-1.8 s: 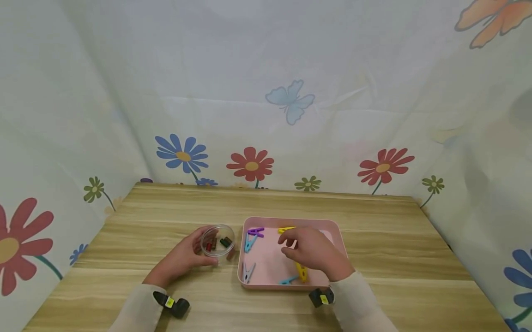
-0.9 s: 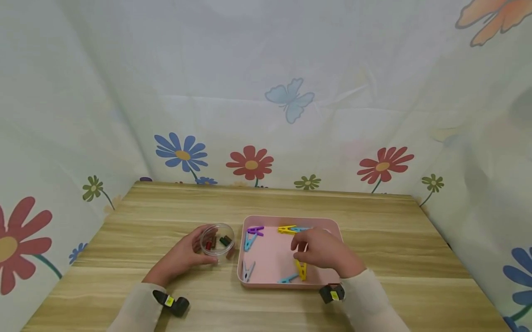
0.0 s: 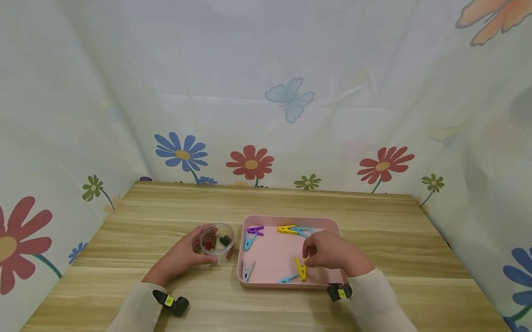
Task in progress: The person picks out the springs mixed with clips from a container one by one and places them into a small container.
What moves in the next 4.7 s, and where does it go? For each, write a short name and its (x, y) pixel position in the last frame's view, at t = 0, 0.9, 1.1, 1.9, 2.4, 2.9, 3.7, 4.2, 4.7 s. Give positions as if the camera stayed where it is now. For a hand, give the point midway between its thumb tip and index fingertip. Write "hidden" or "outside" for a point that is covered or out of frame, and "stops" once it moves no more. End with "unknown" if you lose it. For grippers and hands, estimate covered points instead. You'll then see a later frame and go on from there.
right hand: (300, 259) (308, 269) (309, 270) (312, 275) (314, 278) (316, 278) (319, 275) (316, 274) (311, 270)

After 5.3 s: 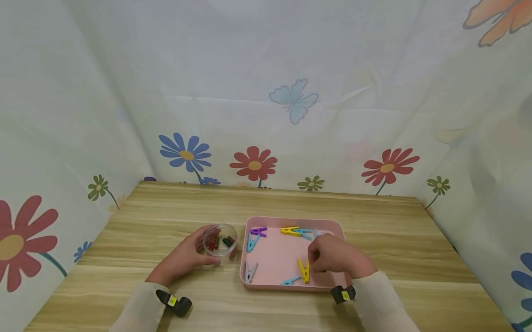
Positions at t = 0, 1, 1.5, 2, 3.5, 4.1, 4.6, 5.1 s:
small metal spring: (313, 268) (299, 258) (294, 255) (289, 252) (271, 248) (265, 246) (257, 244) (249, 241)
right hand: (306, 264) (293, 256) (288, 255) (282, 253) (264, 247) (259, 245) (252, 244) (244, 241)

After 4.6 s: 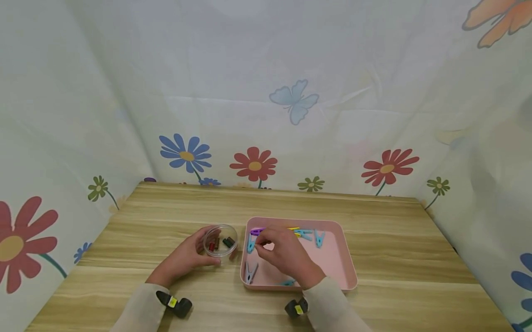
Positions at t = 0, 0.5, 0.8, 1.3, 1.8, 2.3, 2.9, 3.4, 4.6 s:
small metal spring: (258, 244) (250, 242) (245, 240) (238, 239) (231, 239) (228, 239) (224, 241) (221, 242) (219, 243)
right hand: (252, 245) (245, 242) (240, 240) (234, 237) (227, 238) (225, 239) (221, 241) (219, 242) (217, 243)

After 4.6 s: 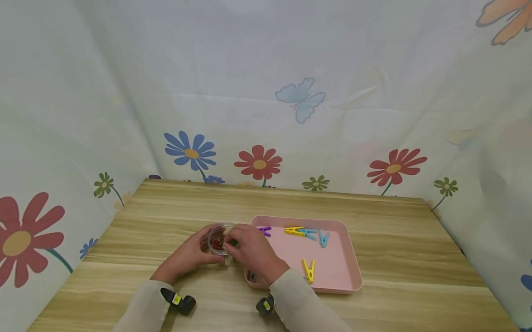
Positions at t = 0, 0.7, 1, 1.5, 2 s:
left hand: (221, 239) (220, 238) (216, 229) (212, 219) (211, 212)
right hand: (221, 242) (224, 242) (228, 238) (244, 227) (261, 220)

